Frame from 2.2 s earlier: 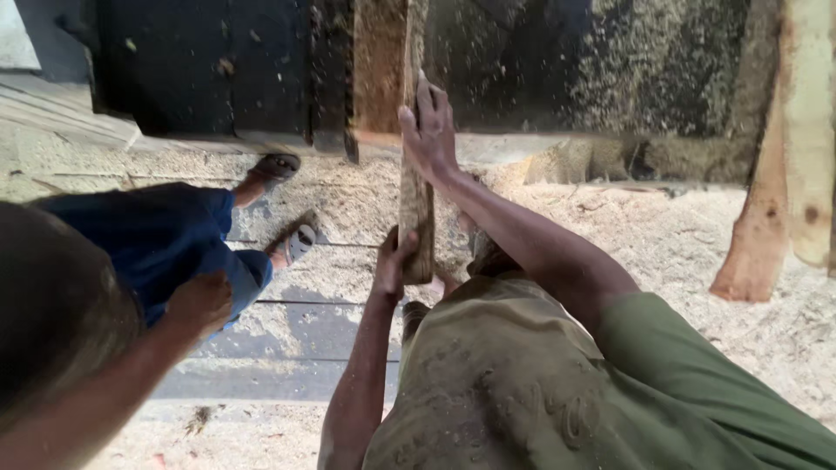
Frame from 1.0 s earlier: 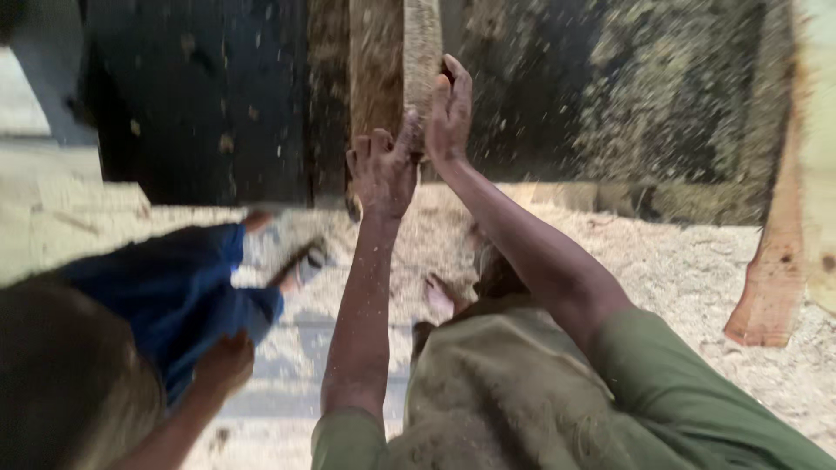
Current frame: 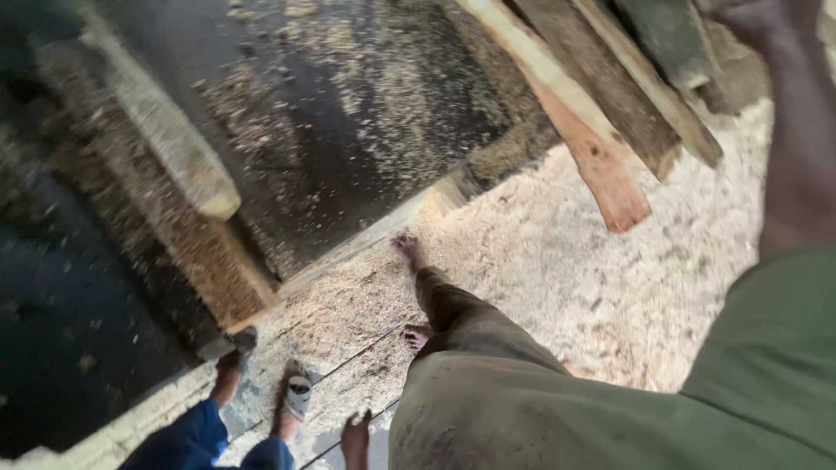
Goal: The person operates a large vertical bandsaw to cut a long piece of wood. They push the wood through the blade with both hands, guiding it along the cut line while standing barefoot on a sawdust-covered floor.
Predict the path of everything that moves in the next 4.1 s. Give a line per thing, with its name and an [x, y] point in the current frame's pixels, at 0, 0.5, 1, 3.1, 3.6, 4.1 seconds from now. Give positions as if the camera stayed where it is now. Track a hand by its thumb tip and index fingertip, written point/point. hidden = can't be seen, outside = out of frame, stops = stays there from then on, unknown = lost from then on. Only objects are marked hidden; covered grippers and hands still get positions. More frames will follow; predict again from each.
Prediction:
light tan wood plank: hidden [488, 122] [303, 250] [187, 171] [85, 21] hidden
thin wavy-edged wood slab: [666, 37] [666, 37] [666, 37] [666, 37] [637, 49] [612, 60]
left hand: [379, 398]/[355, 401] [461, 266]/[434, 234] [378, 367]/[360, 348] [296, 283]/[234, 278] [403, 409]/[376, 409] [404, 326]/[389, 311]
right hand: [716, 31]/outside [489, 239]/[499, 213] [328, 308]/[318, 271] [305, 260]/[276, 212] unknown

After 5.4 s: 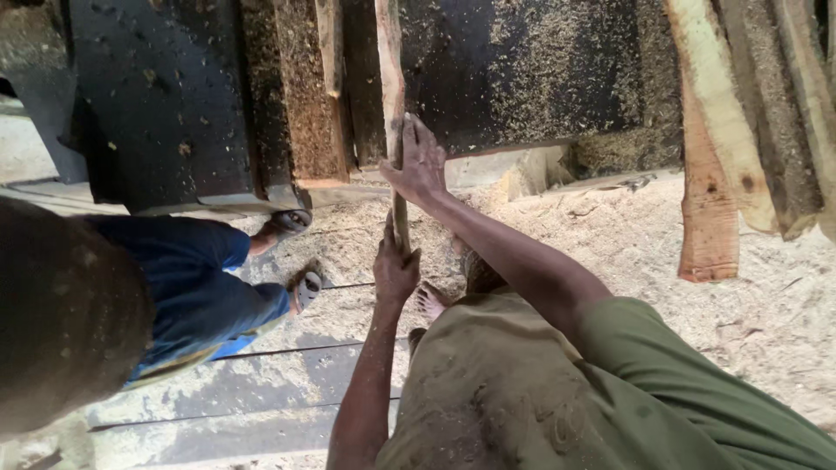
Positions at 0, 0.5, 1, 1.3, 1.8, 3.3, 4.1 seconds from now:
thin wavy-edged wood slab: [393, 111] [460, 112] [518, 168] [415, 178] [372, 190] [351, 70] [325, 41]
left hand: [422, 245]/[383, 213] [443, 246]/[430, 196] [449, 325]/[436, 281] [428, 335]/[403, 299] [405, 332]/[391, 312] [364, 162]/[336, 142] [399, 299]/[370, 288]
right hand: [378, 162]/[404, 108] [435, 149]/[473, 104] [465, 234]/[475, 221] [398, 260]/[414, 215] [357, 230]/[384, 186] [347, 133]/[366, 88] [636, 220]/[685, 196]

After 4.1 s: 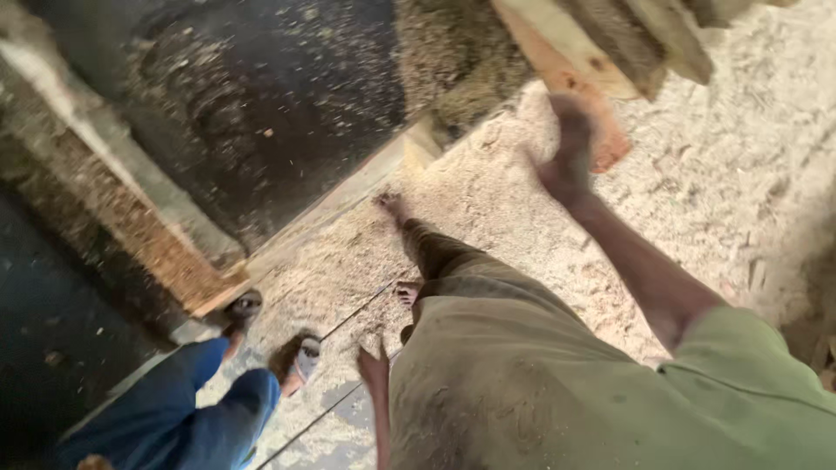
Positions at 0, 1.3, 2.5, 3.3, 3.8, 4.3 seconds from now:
straight brown wood plank: [620, 42] [426, 153] [308, 275] [240, 246] [229, 251] [184, 195]
left hand: [375, 327]/[344, 333] [442, 232]/[418, 192] [404, 369]/[402, 350] [318, 332]/[326, 319] [308, 309]/[270, 309] [299, 276]/[246, 278]
right hand: [526, 143]/[551, 101] [474, 228]/[472, 209] [296, 291]/[287, 250] [190, 217]/[176, 188] [216, 236]/[210, 186] [244, 256]/[220, 209]

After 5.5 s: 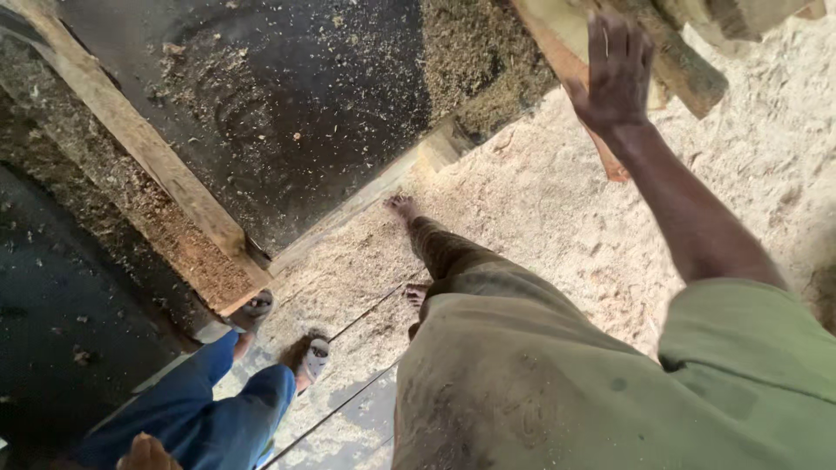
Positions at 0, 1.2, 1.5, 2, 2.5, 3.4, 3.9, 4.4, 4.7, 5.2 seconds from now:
wide pale slab with knot and bark: [575, 29] [454, 112] [399, 139] [359, 133] [376, 207] [359, 326] [333, 311] [294, 272] [265, 243] [288, 261]
slab with mossy green bark: [679, 59] [679, 59] [679, 59] outside outside stops
left hand: [392, 343]/[372, 348] [420, 255]/[402, 241] [441, 203]/[421, 199] [369, 229]/[405, 205] [424, 324]/[404, 304] [447, 408]/[433, 384] [424, 392]/[422, 379] [406, 362]/[393, 353] [388, 343]/[387, 336] [371, 339]/[368, 325]
right hand: [576, 75]/[591, 30] [511, 213]/[520, 192] [499, 198]/[511, 171] [527, 43]/outside [378, 194]/[381, 138] [336, 319]/[318, 281] [315, 300]/[295, 262] [288, 276]/[268, 232] [269, 255]/[246, 207] [310, 290]/[295, 240]

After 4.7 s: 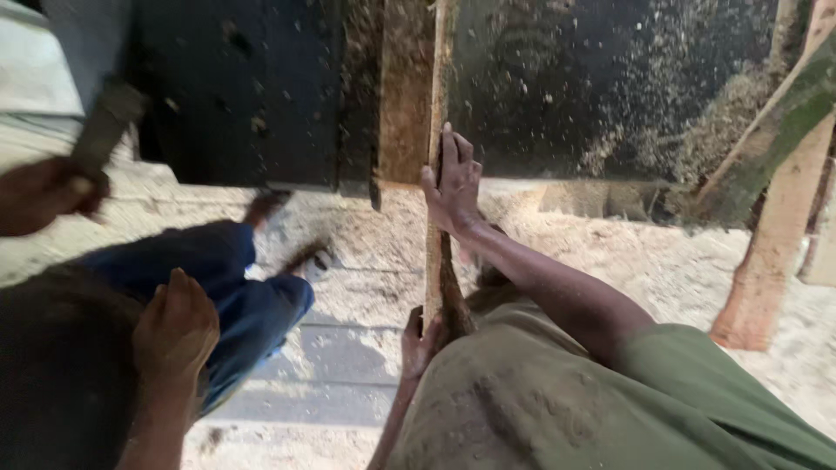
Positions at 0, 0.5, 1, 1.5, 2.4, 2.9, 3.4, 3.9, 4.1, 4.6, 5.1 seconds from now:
wide pale slab with knot and bark: [439, 163] [441, 198] [441, 173] [444, 130] [456, 111] [460, 39] outside outside outside hidden hidden
slab with mossy green bark: [768, 131] [768, 131] [768, 131] [768, 131] [768, 131] [768, 131] [768, 131] [744, 157] [747, 163] [602, 173] [442, 146]
left hand: [438, 316]/[431, 309] [433, 302]/[429, 288] [441, 303]/[438, 295] [443, 273]/[430, 257] [399, 167]/[347, 148] [371, 125]/[344, 111] [356, 135]/[323, 124] [350, 126]/[324, 130] [349, 133]/[327, 133] [488, 219]/[470, 194] [444, 250]/[432, 224]
right hand: [426, 173]/[451, 124] [438, 227]/[455, 180] [443, 273]/[460, 237] [443, 238]/[463, 197] [482, 164]/[483, 144] [489, 103]/[487, 82] [502, 75]/[503, 39] [711, 158]/[807, 114] [746, 136]/[825, 108] [601, 191]/[630, 138] [430, 207]/[449, 161]

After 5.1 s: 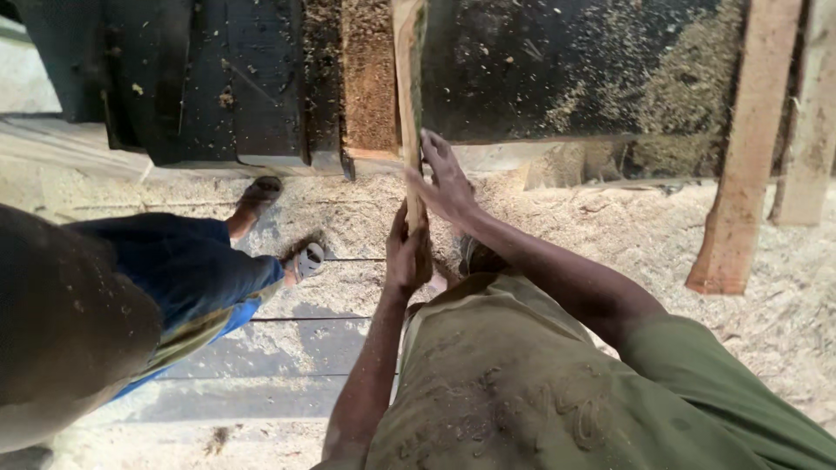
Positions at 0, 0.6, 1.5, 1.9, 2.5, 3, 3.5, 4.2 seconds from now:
slab with mossy green bark: [411, 111] [407, 24] [405, 45] [403, 1] outside outside hidden hidden
reddish-orange wood slab: [751, 144] [751, 144] [751, 144] [751, 144] [751, 144] [701, 190] [567, 154] [460, 131]
left hand: [423, 216]/[411, 193] [419, 140]/[402, 105] [404, 136]/[394, 137] [399, 94]/[394, 81] [404, 221]/[393, 213] [412, 281]/[394, 286] [503, 258]/[504, 231] [471, 241]/[436, 199]
right hand: [407, 175]/[422, 130] [393, 40]/[419, 7] [394, 114]/[415, 69] [398, 65]/[418, 22] [552, 145]/[583, 100] [652, 230]/[700, 181] [542, 203]/[520, 180] [430, 129]/[459, 90]

